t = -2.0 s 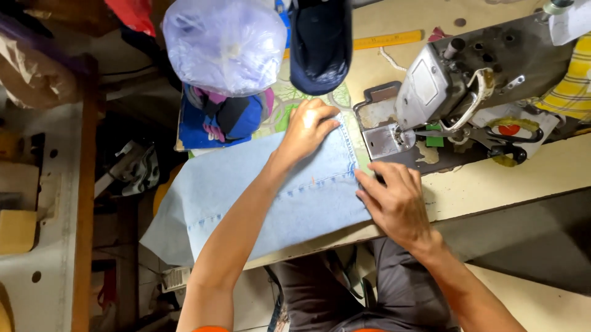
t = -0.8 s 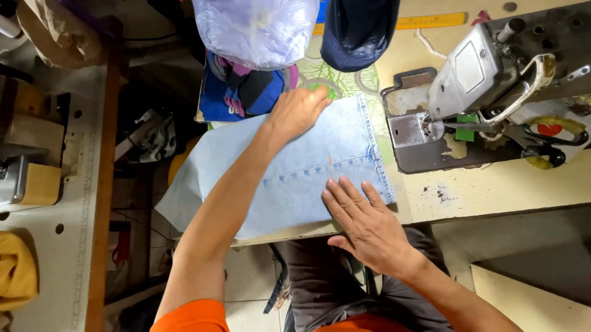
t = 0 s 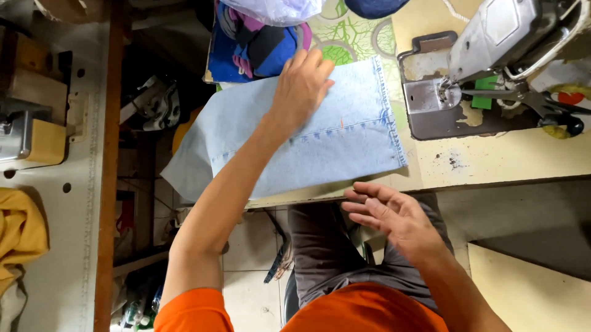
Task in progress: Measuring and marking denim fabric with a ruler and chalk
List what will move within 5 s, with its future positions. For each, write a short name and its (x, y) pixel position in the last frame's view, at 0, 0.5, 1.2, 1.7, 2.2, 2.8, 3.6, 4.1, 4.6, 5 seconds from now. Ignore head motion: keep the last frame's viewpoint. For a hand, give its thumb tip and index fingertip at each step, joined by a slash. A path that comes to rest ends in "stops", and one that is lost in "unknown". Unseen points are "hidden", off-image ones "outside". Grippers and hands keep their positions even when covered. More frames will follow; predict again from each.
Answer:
light blue denim jeans: (291, 140) (282, 134) (279, 143) (281, 137) (280, 137) (280, 152) stops
red tailor's chalk: (571, 98) (571, 98) (571, 98) (571, 98) (571, 98) (571, 98) (571, 98) (571, 98) (566, 103) (562, 107)
scissors with black and yellow handles: (540, 103) (540, 103) (540, 103) (540, 103) (540, 103) (540, 103) (540, 103) (540, 103) (543, 102) (527, 119)
left hand: (332, 87)/(323, 82) (296, 163)/(298, 169) (289, 209)/(294, 192) (295, 178)/(298, 177) (278, 179)/(279, 171) (277, 211)/(256, 239) (372, 107)/(375, 81) (388, 112)/(391, 81) (380, 0)/outside outside
right hand: (368, 200)/(355, 186) (330, 206)/(320, 192) (361, 122)/(357, 97) (342, 121)/(336, 100) (343, 123)/(336, 101) (337, 144)/(335, 107) (345, 179)/(345, 138) (403, 155)/(407, 119) (590, 96)/(575, 80) (574, 107)/(568, 104)

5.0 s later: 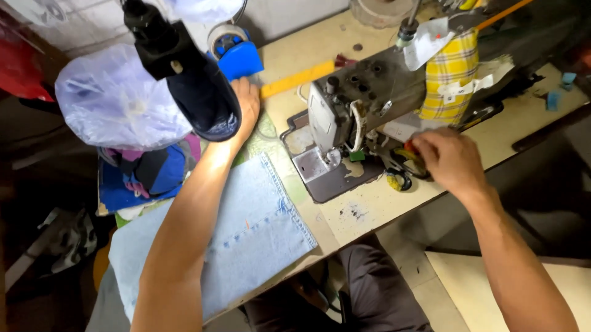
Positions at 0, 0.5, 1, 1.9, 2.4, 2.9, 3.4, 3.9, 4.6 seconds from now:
yellow ruler: (282, 85) (247, 146) (240, 268) (246, 266) (246, 266) (245, 263) (246, 261) (251, 255) (247, 262)
red tailor's chalk: (410, 147) (417, 148) (394, 225) (312, 278) (301, 289) (293, 295) (296, 314) outside outside
left hand: (242, 93)/(245, 98) (218, 76)/(245, 73) (252, 260)/(242, 267) (256, 265)/(228, 224) (256, 268)/(229, 223) (258, 268)/(229, 223) (258, 269)/(227, 224) (240, 263)/(235, 230) (254, 265)/(233, 228)
right hand: (416, 146)/(413, 143) (426, 151)/(420, 146) (398, 224)/(395, 222) (315, 285)/(308, 282) (303, 297)/(296, 292) (294, 301)/(287, 298) (294, 320)/(289, 316) outside/(278, 331) outside

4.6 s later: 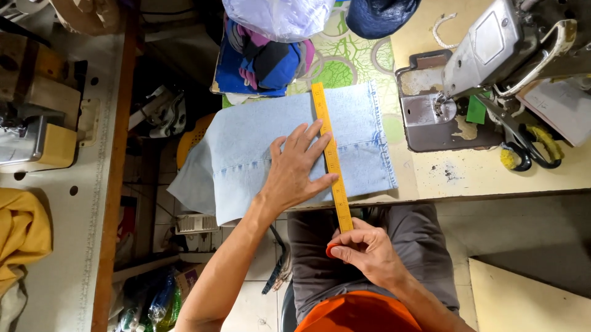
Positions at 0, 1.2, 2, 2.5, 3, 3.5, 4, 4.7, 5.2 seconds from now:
red tailor's chalk: (331, 251) (332, 251) (331, 254) (385, 188) (394, 157) (337, 107) (329, 91) (342, 140) (341, 156)
right hand: (330, 251)/(328, 248) (330, 252)/(327, 248) (335, 257)/(331, 252) (385, 191)/(386, 184) (391, 157)/(393, 152) (337, 106)/(340, 101) (331, 85)/(330, 82) (343, 137)/(342, 131) (345, 153)/(341, 152)

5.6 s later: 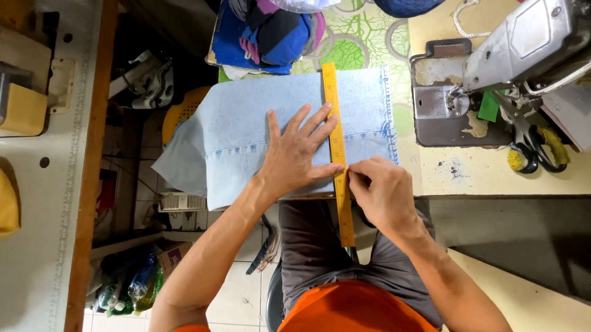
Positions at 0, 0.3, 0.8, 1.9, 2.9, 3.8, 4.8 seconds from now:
yellow ruler: (338, 155) (338, 155) (405, 142) (441, 114) (438, 118) hidden hidden
red tailor's chalk: (349, 172) (364, 221) (412, 220) hidden hidden hidden hidden
green measuring tape: hidden hidden hidden hidden hidden (333, 228) (299, 236)
left hand: (342, 169)/(337, 118) (343, 169)/(335, 118) (315, 150)/(309, 114) (344, 203)/(349, 185) (300, 249)/(305, 237) (275, 307)/(264, 295) unknown
right hand: (351, 172)/(348, 170) (366, 219)/(363, 217) (417, 223)/(411, 219) (478, 188)/(488, 180) (535, 291)/(536, 292) (350, 243)/(348, 240) (304, 230)/(307, 229)

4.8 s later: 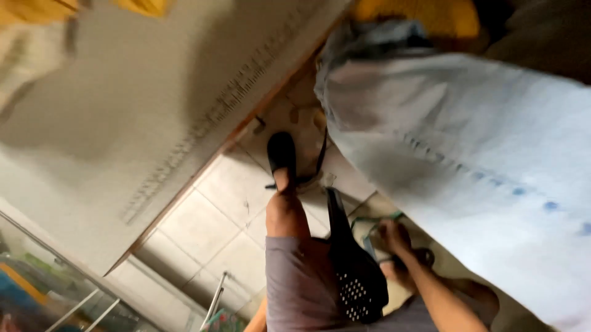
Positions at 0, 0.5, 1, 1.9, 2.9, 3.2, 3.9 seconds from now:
green measuring tape: (371, 235) (363, 227) (373, 240) (350, 230) (359, 197) (349, 199) (351, 107)
right hand: (379, 233)/(381, 234) (371, 218)/(373, 218) (360, 234)/(363, 231) (343, 212)/(346, 211) (352, 201)/(356, 195) (347, 206)/(345, 204) (362, 117)/(368, 124)

